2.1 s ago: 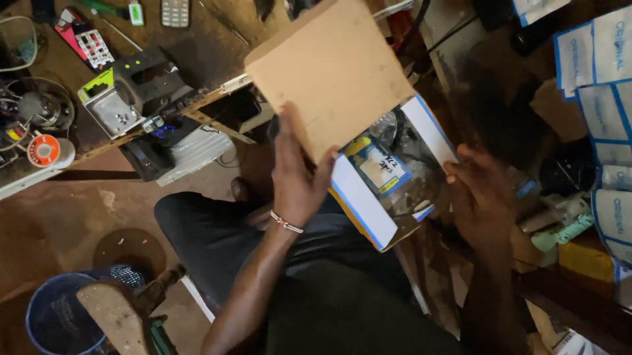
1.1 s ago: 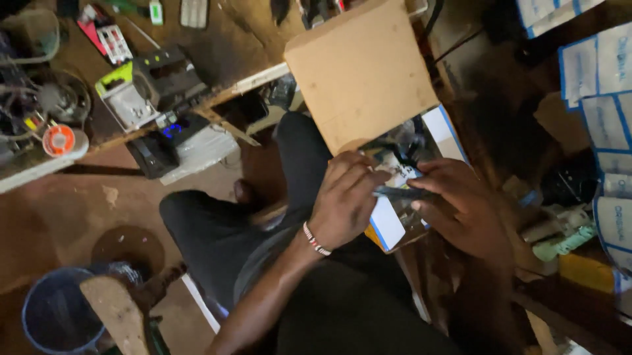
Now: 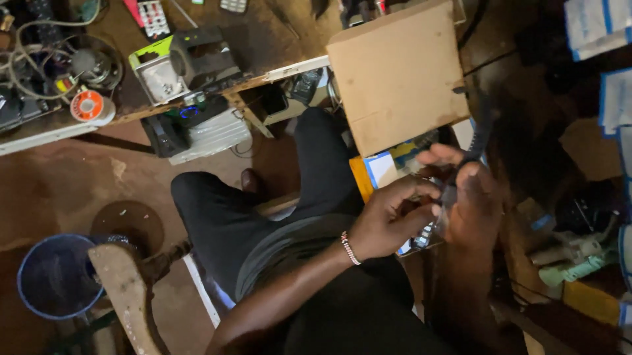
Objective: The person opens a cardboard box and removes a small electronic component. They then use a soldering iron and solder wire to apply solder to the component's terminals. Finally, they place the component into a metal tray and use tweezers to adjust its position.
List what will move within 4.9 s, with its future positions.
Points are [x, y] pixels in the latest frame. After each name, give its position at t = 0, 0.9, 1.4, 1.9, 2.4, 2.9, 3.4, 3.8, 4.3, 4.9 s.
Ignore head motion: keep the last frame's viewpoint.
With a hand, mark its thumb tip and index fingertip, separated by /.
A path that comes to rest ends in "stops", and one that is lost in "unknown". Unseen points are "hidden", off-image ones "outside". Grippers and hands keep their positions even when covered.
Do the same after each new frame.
black component tape strip: [478, 143] [470, 124] [456, 124] [451, 114] [476, 114] [492, 211] [457, 195] [476, 184] [467, 184] [445, 177]
left hand: [437, 205]/[440, 189] [414, 191]/[427, 178] [401, 184]/[412, 179] [403, 186]/[413, 169] [431, 193]/[435, 179] [450, 221]/[455, 210] [428, 190]/[452, 184] [420, 194]/[418, 194] [413, 196]/[421, 180] [392, 173]/[384, 138]
right hand: [475, 166]/[443, 148] [466, 177]/[455, 173] [411, 209]/[407, 203] [400, 208]/[397, 203] [459, 179]/[435, 197] [463, 176]/[449, 190] [551, 193]/[519, 213] [502, 188]/[504, 189] [491, 164]/[495, 166] [511, 166]/[505, 157]

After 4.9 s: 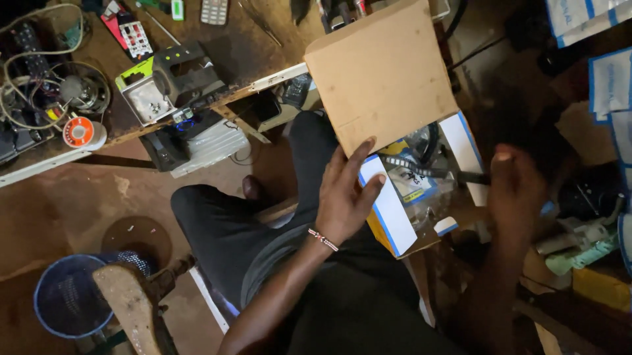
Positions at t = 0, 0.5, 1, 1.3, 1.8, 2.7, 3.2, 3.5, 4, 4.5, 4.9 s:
yellow cardboard box: [415, 177] [416, 180] [417, 182] [423, 181] [428, 183] [427, 194] [437, 185] [452, 145] [467, 158] [455, 147] [460, 141]
left hand: [381, 176]/[371, 141] [382, 177]/[373, 143] [383, 178]/[371, 141] [390, 177]/[379, 139] [391, 176]/[381, 139] [359, 185]/[373, 167] [408, 168]/[384, 129] [443, 174]/[434, 129] [419, 200]/[423, 175] stops
right hand: [505, 158]/[499, 149] [498, 152]/[505, 185] [400, 191]/[424, 217] [413, 203]/[412, 203] [410, 209]/[409, 200] [492, 202]/[487, 187] [475, 196]/[462, 200] [463, 174]/[448, 176] [466, 178]/[469, 170] [462, 168]/[460, 171] [441, 186]/[439, 189]

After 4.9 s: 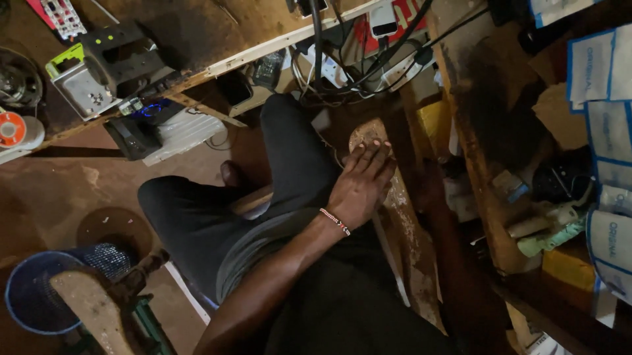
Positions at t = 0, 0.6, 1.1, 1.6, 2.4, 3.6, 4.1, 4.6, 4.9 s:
left hand: [392, 184]/[395, 162] [369, 165]/[368, 156] [385, 152]/[381, 147] [374, 147]/[373, 138] [362, 145]/[364, 134] [362, 147]/[364, 136] [357, 147]/[362, 139] [355, 147]/[361, 139] [361, 137]/[365, 124]
right hand: [420, 167]/[419, 170] [429, 117]/[371, 98] [431, 130]/[377, 102] [384, 149]/[385, 138] [380, 146]/[376, 139] [370, 149]/[376, 147] outside outside [480, 76]/[461, 72]

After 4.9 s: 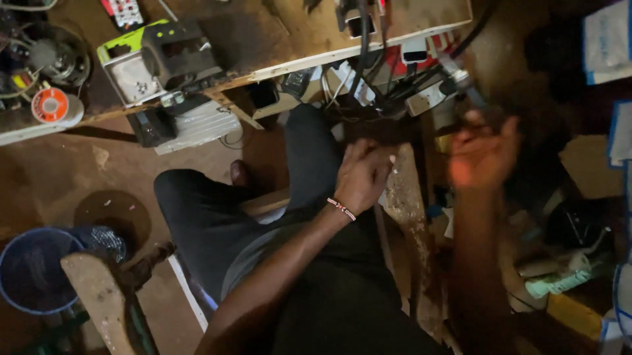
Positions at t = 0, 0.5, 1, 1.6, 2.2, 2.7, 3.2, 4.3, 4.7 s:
soldering iron: [474, 97] [393, 96] [436, 101] [435, 121] [437, 120] [433, 133] [445, 138] stops
left hand: [392, 161]/[397, 149] [427, 97]/[439, 98] [431, 110]/[437, 102] [440, 124]/[427, 119] [432, 127]/[421, 125] [425, 142]/[415, 138] [435, 143]/[426, 138] [438, 149]/[427, 140] [442, 153]/[432, 139]
right hand: [515, 119]/[496, 112] [439, 152]/[424, 155] [497, 125]/[510, 120] [502, 109]/[500, 107] [480, 124]/[481, 128] [500, 132]/[500, 125] [502, 130]/[500, 125] [501, 128]/[500, 126] [497, 129]/[496, 128]

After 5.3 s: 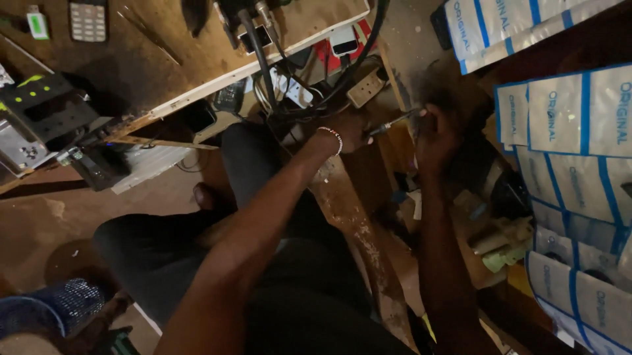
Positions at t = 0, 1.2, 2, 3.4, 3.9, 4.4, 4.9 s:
soldering iron: [376, 130] [378, 135] [378, 130] [377, 129] [377, 127] [377, 127] [366, 84]
left hand: [371, 139]/[365, 131] [362, 146]/[359, 148] [364, 147]/[355, 148] [373, 141]/[366, 130] [363, 141]/[358, 138] [366, 138]/[361, 135] [364, 99]/[361, 88]
right hand: [429, 116]/[427, 107] [427, 116]/[424, 115] [427, 119]/[426, 112] [423, 118]/[423, 114] [425, 118]/[424, 113] [449, 112]/[449, 100] [442, 120]/[440, 109]

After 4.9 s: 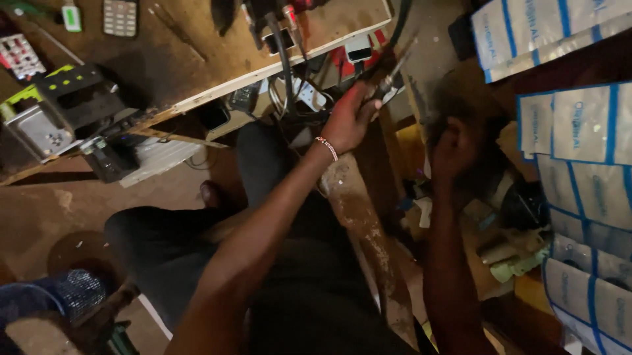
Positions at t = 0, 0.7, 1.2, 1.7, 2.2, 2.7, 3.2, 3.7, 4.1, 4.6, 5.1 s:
soldering iron: [381, 90] [339, 76] [352, 142] [398, 161] [395, 177] [396, 222] [387, 227] [379, 227] [377, 226] [376, 227] [385, 223]
orange solder wire spool: hidden outside outside outside outside [281, 204] [304, 204] [304, 205] [305, 205] [305, 204] [316, 223]
left hand: [379, 105]/[376, 93] [357, 88]/[350, 81] [340, 162]/[337, 147] outside outside [286, 216]/[268, 201] [314, 211]/[298, 199] [314, 210]/[299, 198] [315, 211]/[300, 198] [314, 210]/[299, 200] [324, 231]/[312, 207]
right hand: [454, 128]/[451, 118] [423, 173]/[403, 163] [379, 171]/[384, 143] [420, 185]/[417, 160] [412, 196]/[415, 177] [409, 238]/[412, 223] [396, 237]/[400, 227] [388, 235]/[393, 225] [386, 234]/[390, 226] [384, 237]/[389, 227] [398, 232]/[398, 223]

